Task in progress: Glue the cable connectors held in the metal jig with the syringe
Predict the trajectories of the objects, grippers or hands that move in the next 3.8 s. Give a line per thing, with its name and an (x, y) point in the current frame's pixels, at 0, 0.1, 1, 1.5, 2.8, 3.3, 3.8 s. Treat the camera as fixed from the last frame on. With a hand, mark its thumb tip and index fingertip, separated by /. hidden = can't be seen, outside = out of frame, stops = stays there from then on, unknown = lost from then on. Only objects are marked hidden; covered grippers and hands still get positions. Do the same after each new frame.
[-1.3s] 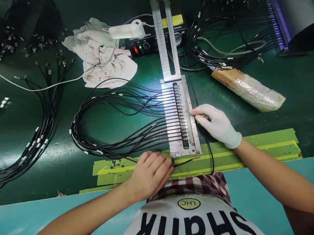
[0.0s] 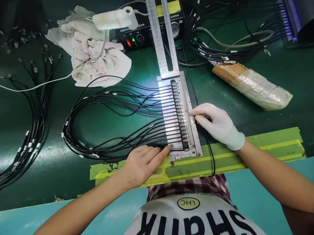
black cable with connector: (125, 148) (126, 148) (128, 144) (131, 141) (136, 132) (139, 130) (141, 132)
left hand: (158, 157)/(170, 147) (160, 156)/(173, 147) (163, 151)/(176, 144) (166, 154)/(177, 146) (163, 152)/(174, 144) (172, 152)/(183, 144) (180, 151)/(187, 143)

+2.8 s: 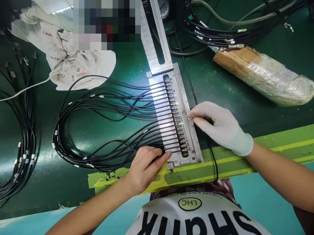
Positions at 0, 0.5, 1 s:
left hand: (159, 163)/(170, 154) (169, 163)/(180, 154) (178, 160)/(185, 152)

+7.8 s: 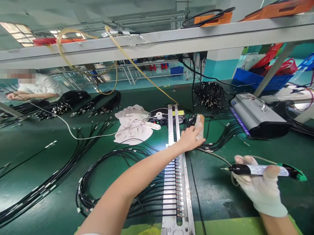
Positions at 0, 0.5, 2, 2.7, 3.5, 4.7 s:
black glue syringe with white label: (264, 170) (290, 139) (196, 151) (193, 151) stops
left hand: (205, 141)/(202, 129) (165, 154)/(164, 148) (167, 146)/(165, 147) stops
right hand: (276, 168)/(247, 160) (267, 131)/(256, 139) (182, 152)/(179, 147) stops

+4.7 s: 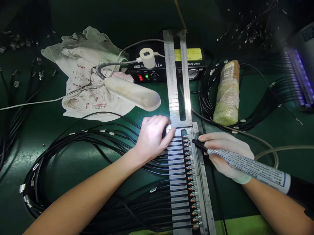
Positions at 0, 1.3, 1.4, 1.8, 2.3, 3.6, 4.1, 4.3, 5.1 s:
right hand: (207, 153)/(205, 147) (206, 151)/(205, 143) (205, 151)/(205, 143) (210, 160)/(209, 150) (207, 157)/(205, 149) stops

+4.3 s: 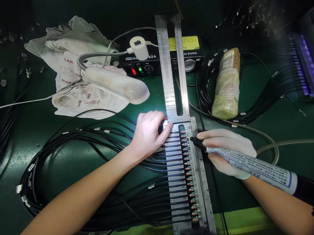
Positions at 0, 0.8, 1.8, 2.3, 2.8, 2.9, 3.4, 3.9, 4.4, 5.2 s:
black glue syringe with white label: (257, 168) (259, 170) (263, 177) (264, 180) (263, 179) (263, 179) (261, 176) (265, 185) (262, 181) (261, 180)
right hand: (205, 152)/(203, 145) (206, 153)/(204, 147) (206, 160)/(206, 152) (207, 161)/(206, 154) (206, 162)/(206, 154) (206, 162)/(206, 154) (206, 159)/(206, 150) (209, 169)/(208, 159) (207, 162)/(205, 156) (206, 167)/(206, 158)

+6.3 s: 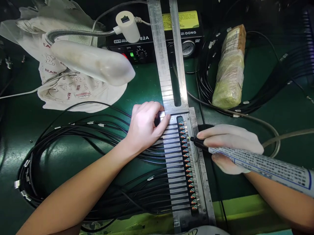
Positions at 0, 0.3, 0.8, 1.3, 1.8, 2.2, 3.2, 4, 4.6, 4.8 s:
black glue syringe with white label: (262, 166) (263, 166) (265, 169) (265, 171) (265, 169) (264, 168) (274, 184) (265, 185) stops
right hand: (207, 156)/(205, 145) (206, 155)/(205, 144) (207, 156)/(205, 145) (207, 157)/(206, 146) (207, 157)/(205, 149) (207, 155)/(204, 145) (218, 163)/(213, 154) (209, 163)/(206, 153) (209, 166)/(206, 155) (209, 165)/(207, 156)

